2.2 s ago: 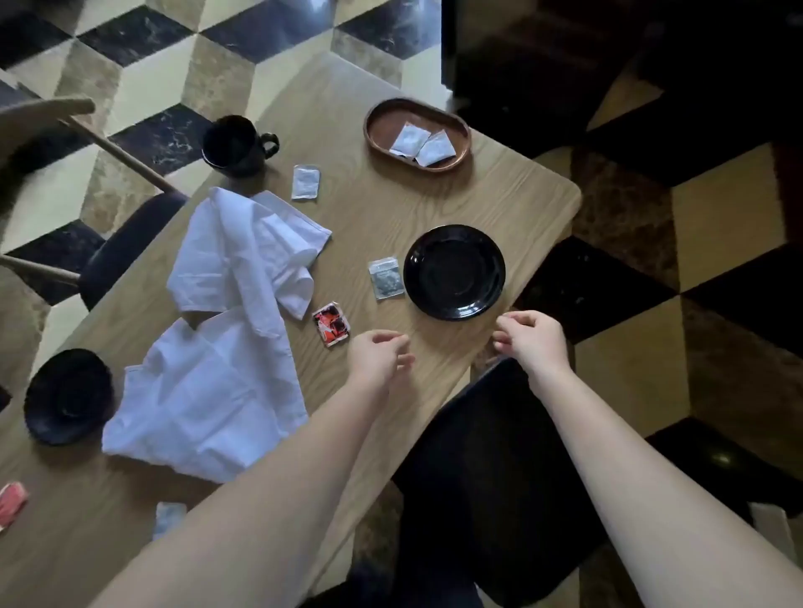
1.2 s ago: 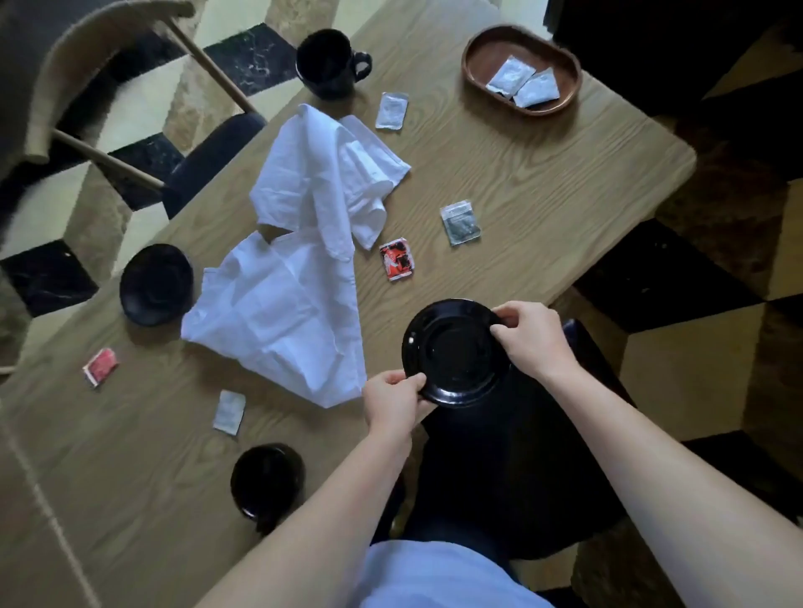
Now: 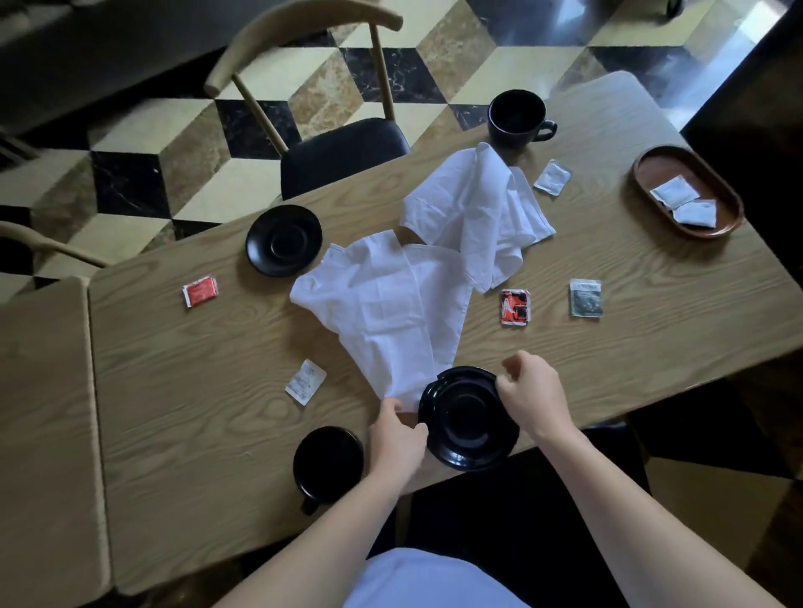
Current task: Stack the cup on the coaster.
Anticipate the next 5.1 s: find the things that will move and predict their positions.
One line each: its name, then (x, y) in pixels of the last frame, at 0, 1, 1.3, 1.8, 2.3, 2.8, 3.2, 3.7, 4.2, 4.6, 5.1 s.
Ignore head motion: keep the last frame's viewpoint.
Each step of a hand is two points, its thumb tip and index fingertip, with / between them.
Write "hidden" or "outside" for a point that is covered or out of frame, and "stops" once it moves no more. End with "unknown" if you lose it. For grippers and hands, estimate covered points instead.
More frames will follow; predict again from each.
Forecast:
matte black saucer: (284, 241) (281, 238) (313, 198) (365, 184) (371, 188) stops
black cup: (327, 465) (327, 465) (327, 465) (327, 465) (327, 465) (327, 465) (329, 461) (374, 443) (465, 415) stops
left hand: (415, 426)/(405, 405) (264, 270)/(252, 266) (292, 229)/(280, 222) (340, 206)/(334, 202) (316, 196)/(316, 198) (285, 432)/(286, 436) (323, 475)/(315, 456) (357, 459)/(357, 450) (440, 425)/(422, 419) (443, 422)/(419, 403) (438, 422)/(425, 419)
right hand: (505, 378)/(502, 370) (322, 231)/(322, 237) (362, 197)/(354, 200) (412, 192)/(398, 186) (409, 177)/(413, 168) (365, 409)/(367, 405) (349, 455)/(359, 437) (407, 454)/(400, 442) (491, 433)/(485, 423) stops

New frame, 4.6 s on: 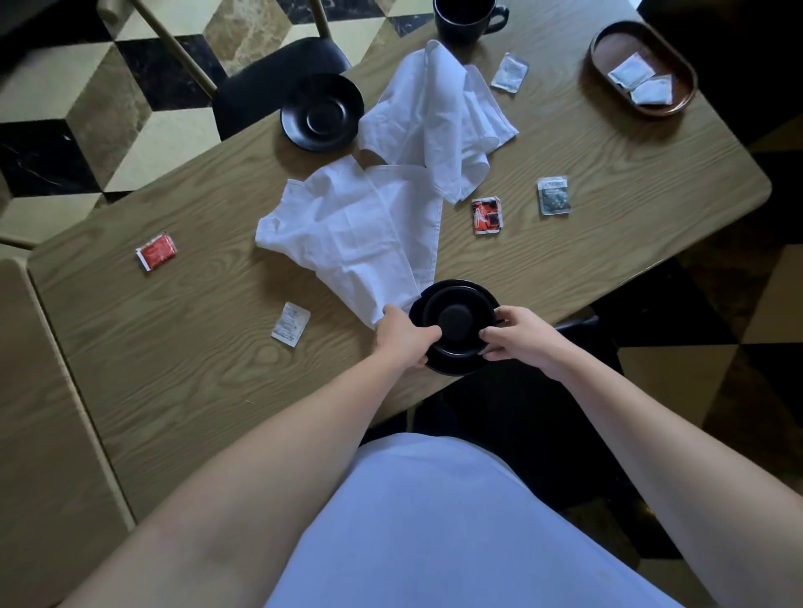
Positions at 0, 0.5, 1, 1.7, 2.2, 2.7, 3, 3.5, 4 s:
black cup: (464, 18) (464, 18) (464, 18) (464, 18) (464, 10) outside outside (308, 60) (314, 89)
left hand: (434, 334)/(408, 322) (429, 335)/(416, 336) (446, 288)/(405, 321) outside (440, 17)/(449, 20) outside (346, 16)/(351, 7) (280, 70)/(285, 77) (288, 104)/(286, 108)
right hand: (480, 333)/(476, 327) (481, 339)/(478, 328) (475, 334)/(483, 342) (481, 24)/(517, 12) (483, 18)/(476, 14) outside outside (338, 54)/(325, 57) (343, 81)/(320, 77)

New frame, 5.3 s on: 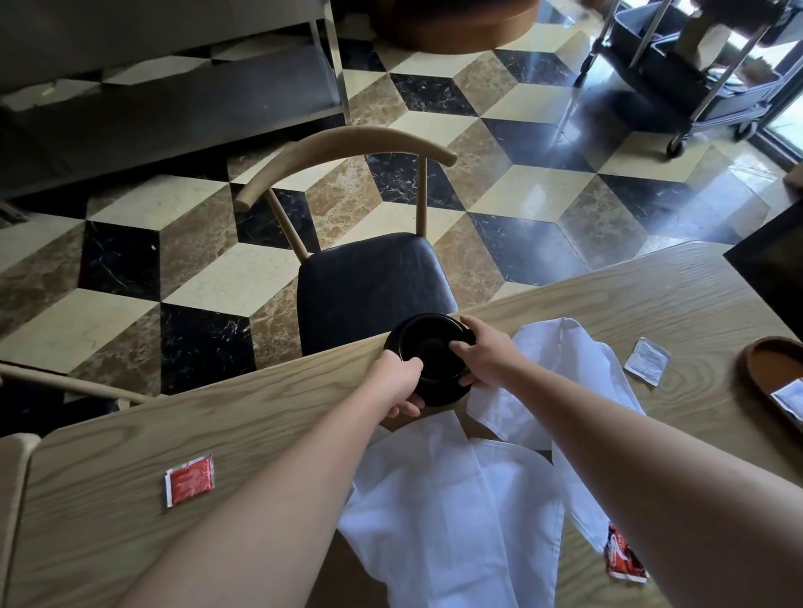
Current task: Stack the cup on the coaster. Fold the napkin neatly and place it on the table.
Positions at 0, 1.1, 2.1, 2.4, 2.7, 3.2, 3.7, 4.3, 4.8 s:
white cloth napkin: (452, 511) (452, 511) (462, 506) (460, 506) (460, 507) (464, 555) outside outside outside
left hand: (412, 363)/(408, 372) (486, 595)/(468, 576) (451, 521)/(450, 518) (432, 482)/(431, 474) (411, 488)/(418, 485) outside unknown
right hand: (454, 340)/(449, 319) outside (500, 585)/outside outside outside outside unknown

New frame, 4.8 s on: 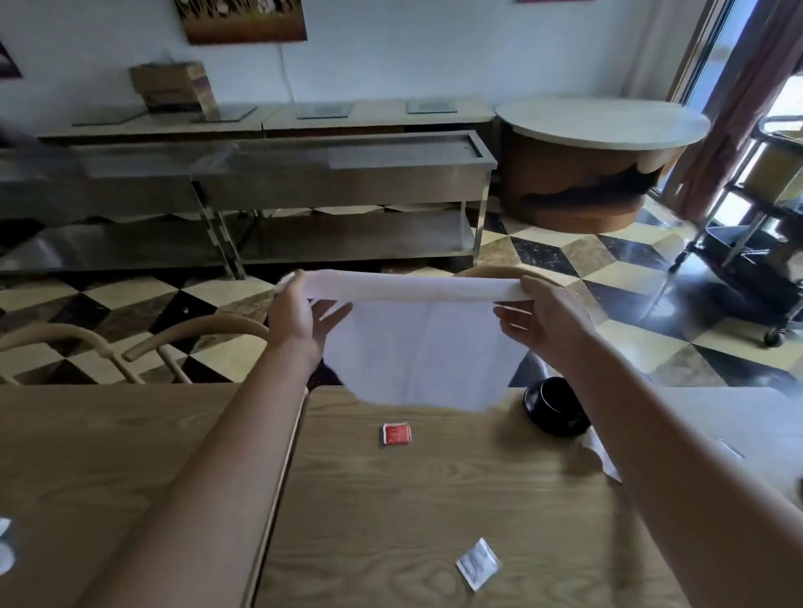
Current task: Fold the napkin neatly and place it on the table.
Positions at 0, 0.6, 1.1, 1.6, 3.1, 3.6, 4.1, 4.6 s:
white cloth napkin: (420, 336) (424, 466) (413, 541) (404, 513) (413, 471) (414, 476) stops
left hand: (306, 273)/(325, 277) (329, 530)/(327, 526) outside (285, 591)/(286, 597) (317, 514)/(305, 528) (358, 521)/(353, 520) (354, 521)/(350, 535) (330, 526)/(329, 537)
right hand: (518, 281)/(504, 287) (504, 536)/(503, 530) outside (521, 596)/(525, 596) (503, 504)/(515, 519) (442, 526)/(443, 507) (456, 528)/(449, 527) (512, 525)/(510, 528)

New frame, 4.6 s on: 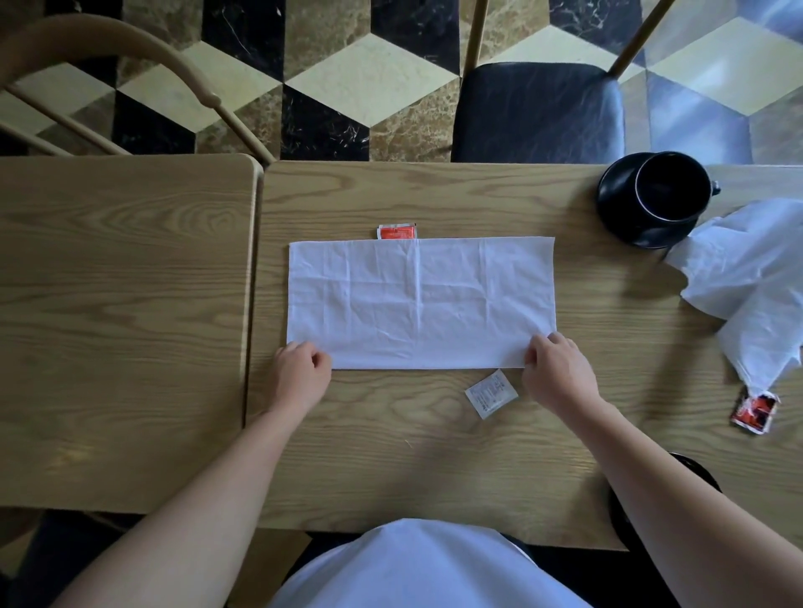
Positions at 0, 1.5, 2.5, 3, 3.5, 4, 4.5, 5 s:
white cloth napkin: (420, 303) (403, 384) (390, 88) (405, 376) (407, 360) (413, 302) (416, 295) (414, 294)
left hand: (316, 356)/(316, 370) (324, 374)/(344, 421) outside/(60, 7) (334, 470)/(332, 486) (332, 434)/(321, 428) (347, 253)/(342, 258) (355, 231)/(346, 236) (384, 361)/(383, 366)
right hand: (539, 360)/(536, 362) (426, 383)/(414, 385) (593, 48)/(601, 64) (478, 472)/(488, 484) (492, 435)/(475, 428) (484, 261)/(486, 281) (476, 247)/(485, 260) (436, 362)/(437, 366)

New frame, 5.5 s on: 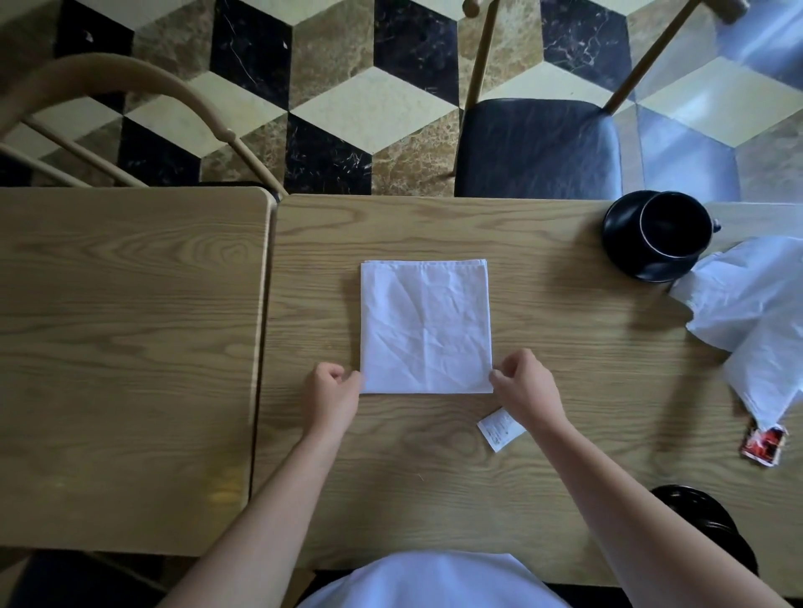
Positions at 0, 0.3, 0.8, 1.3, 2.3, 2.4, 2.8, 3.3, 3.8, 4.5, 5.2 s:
white cloth napkin: (425, 327) (426, 329) (422, 429) (426, 410) (424, 393) (423, 392) (422, 397) (417, 402) (423, 400) (417, 404) (415, 380)
left hand: (355, 377)/(347, 376) (368, 373)/(365, 382) (356, 469)/(346, 469) (345, 401)/(359, 416) (403, 440)/(408, 431) (401, 433)/(408, 430) (356, 413)/(361, 417) (436, 442)/(451, 456) (403, 410)/(393, 400) (394, 400)/(411, 416) (394, 381)/(382, 382)
right hand: (498, 375)/(503, 376) (483, 372)/(500, 386) (484, 477)/(487, 493) (503, 419)/(492, 425) (426, 447)/(421, 433) (426, 443)/(419, 432) (464, 422)/(458, 421) (450, 391)/(458, 382) (444, 435)/(440, 439) (445, 402)/(432, 419) (439, 382)/(449, 384)

